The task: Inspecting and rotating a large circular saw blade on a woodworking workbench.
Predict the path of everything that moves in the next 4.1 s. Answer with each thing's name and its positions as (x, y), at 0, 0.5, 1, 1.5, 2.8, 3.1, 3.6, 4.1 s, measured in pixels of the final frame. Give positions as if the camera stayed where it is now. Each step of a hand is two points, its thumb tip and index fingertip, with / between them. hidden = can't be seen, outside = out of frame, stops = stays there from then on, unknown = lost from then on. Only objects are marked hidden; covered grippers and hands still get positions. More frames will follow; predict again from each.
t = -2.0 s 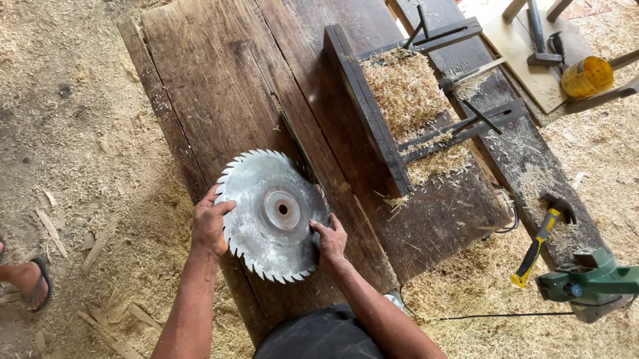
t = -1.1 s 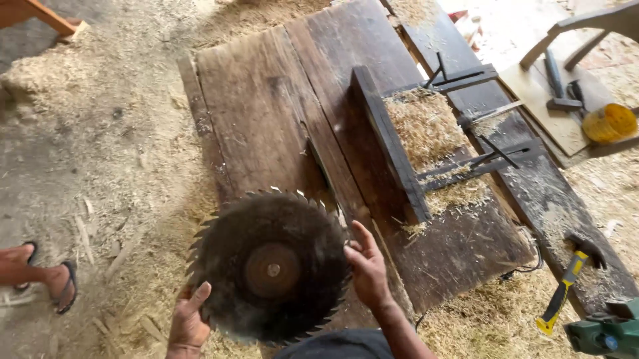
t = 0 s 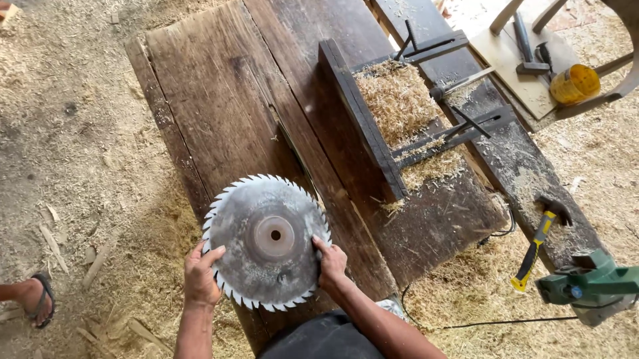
large circular saw blade: (268, 241) (274, 230) (278, 225) (279, 226) (266, 235) (253, 255) (256, 248) (270, 237)
left hand: (221, 249)/(219, 237) (232, 226)/(222, 210) (235, 216)/(236, 204) (238, 222)/(234, 204) (216, 257)/(216, 237) (188, 287)/(188, 279) (195, 264)/(203, 260) (225, 241)/(227, 231)
right hand: (315, 236)/(319, 249) (317, 233)/(317, 242) (320, 229)/(318, 239) (320, 230)/(319, 237) (318, 227)/(319, 236) (317, 227)/(321, 233) (316, 231)/(313, 235) (317, 236)/(320, 247)

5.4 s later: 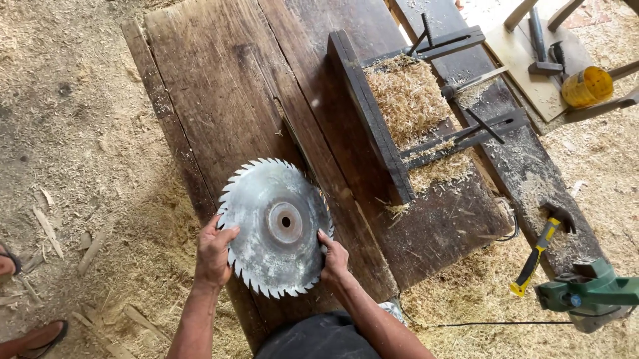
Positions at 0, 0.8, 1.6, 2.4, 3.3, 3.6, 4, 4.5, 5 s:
large circular saw blade: (278, 226) (278, 220) (271, 251) (262, 248) (276, 225) (278, 222) (279, 226) (279, 222) (278, 218)
left hand: (237, 228)/(238, 229) (239, 213)/(228, 200) (200, 272)/(206, 255) (204, 260)/(209, 245) (230, 222)/(231, 201) (236, 218)/(227, 201) (238, 229)/(235, 206) (238, 219)/(234, 195) (236, 209)/(230, 190)
right hand: (320, 230)/(317, 238) (320, 229)/(315, 236) (334, 231)/(335, 238) (320, 234)/(319, 238) (321, 229)/(319, 235) stops

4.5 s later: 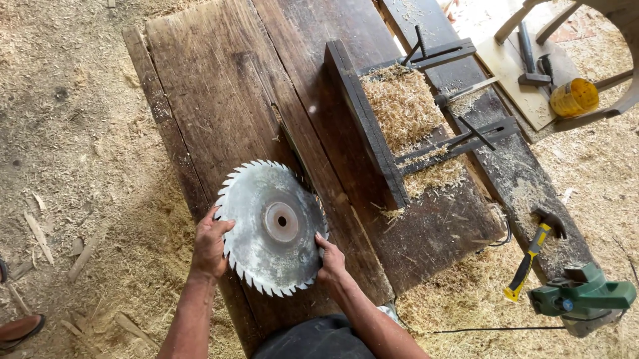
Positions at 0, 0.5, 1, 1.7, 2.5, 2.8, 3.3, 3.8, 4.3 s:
large circular saw blade: (274, 226) (273, 222) (276, 228) (255, 253) (265, 246) (268, 235) (270, 232) stops
left hand: (233, 223)/(229, 200) (232, 214)/(225, 195) (236, 231)/(234, 205) (182, 279)/(186, 271) (216, 254)/(213, 241) (221, 243)/(219, 219) (223, 232)/(218, 210) (230, 236)/(227, 213) (234, 234)/(228, 212)
right hand: (317, 233)/(311, 238) (317, 232)/(311, 239) (319, 233)/(314, 240) (327, 235)/(329, 228) (316, 239)/(314, 243) stops

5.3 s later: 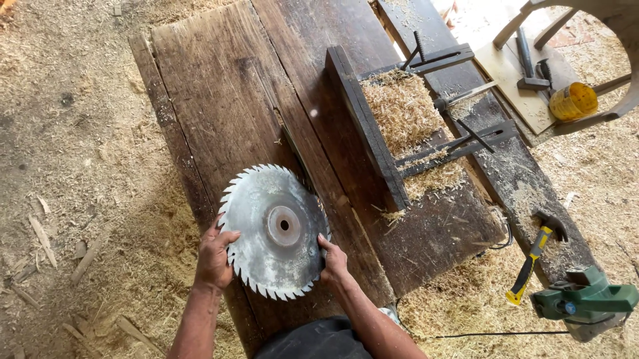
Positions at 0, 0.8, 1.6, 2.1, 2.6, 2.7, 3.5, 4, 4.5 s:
large circular saw blade: (276, 230) (267, 251) (269, 252) (273, 239) (276, 225) (276, 226) (267, 239) (244, 248) (271, 239)
left hand: (237, 232)/(234, 209) (204, 279)/(206, 266) (214, 257)/(217, 254) (225, 221)/(230, 206) (235, 193)/(240, 179) (237, 192)/(239, 177) (213, 236)/(215, 214) (175, 267)/(178, 247) (216, 250)/(217, 236)
right hand: (320, 233)/(316, 241) (334, 232)/(339, 237) (327, 240)/(326, 244) (323, 241)/(321, 249) (321, 239)/(312, 241) (322, 239)/(311, 240) (319, 241)/(315, 245) (315, 257)/(310, 246) (322, 237)/(320, 241)

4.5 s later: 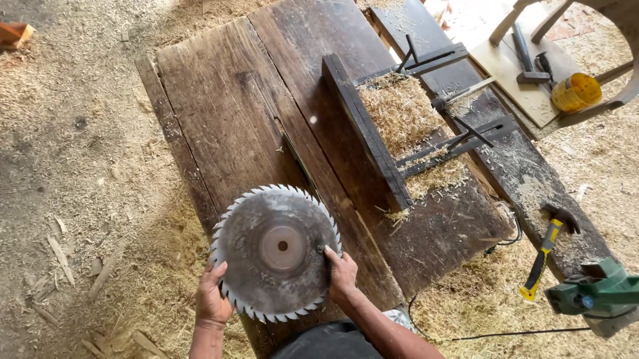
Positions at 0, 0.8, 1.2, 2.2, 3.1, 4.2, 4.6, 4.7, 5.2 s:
large circular saw blade: (278, 251) (279, 238) (283, 234) (282, 232) (277, 247) (267, 260) (260, 259) (261, 254) (278, 252)
left hand: (224, 265)/(225, 251) (236, 236)/(232, 215) (243, 227)/(242, 206) (242, 222)/(244, 202) (231, 258)/(231, 235) (195, 292)/(195, 285) (188, 287)/(198, 277) (194, 282)/(203, 275) (231, 256)/(225, 244)
right hand: (328, 247)/(326, 251) (326, 246)/(325, 255) (327, 243)/(323, 252) (326, 243)/(321, 250) (326, 244)/(324, 250) (334, 240)/(333, 240) (338, 243)/(332, 237) (330, 250)/(326, 247) (326, 253)/(324, 257)

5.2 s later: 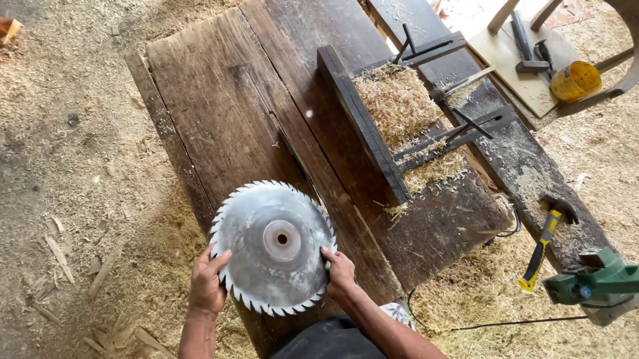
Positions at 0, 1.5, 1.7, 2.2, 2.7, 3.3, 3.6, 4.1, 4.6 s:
large circular saw blade: (275, 246) (282, 232) (282, 229) (282, 226) (283, 227) (271, 239) (259, 253) (251, 254) (272, 249)
left hand: (227, 252)/(221, 240) (242, 234)/(247, 216) (241, 225)/(247, 208) (240, 213)/(236, 229) (243, 220)/(249, 206) (220, 268)/(224, 249) (192, 289)/(194, 275) (184, 286)/(194, 274) (219, 251)/(222, 245)
right hand: (324, 246)/(321, 250) (325, 240)/(319, 246) (325, 239)/(318, 244) (326, 237)/(318, 243) (327, 238)/(318, 245) (327, 238)/(324, 244) (330, 235)/(326, 231) (323, 247)/(323, 228) (323, 245)/(321, 250)

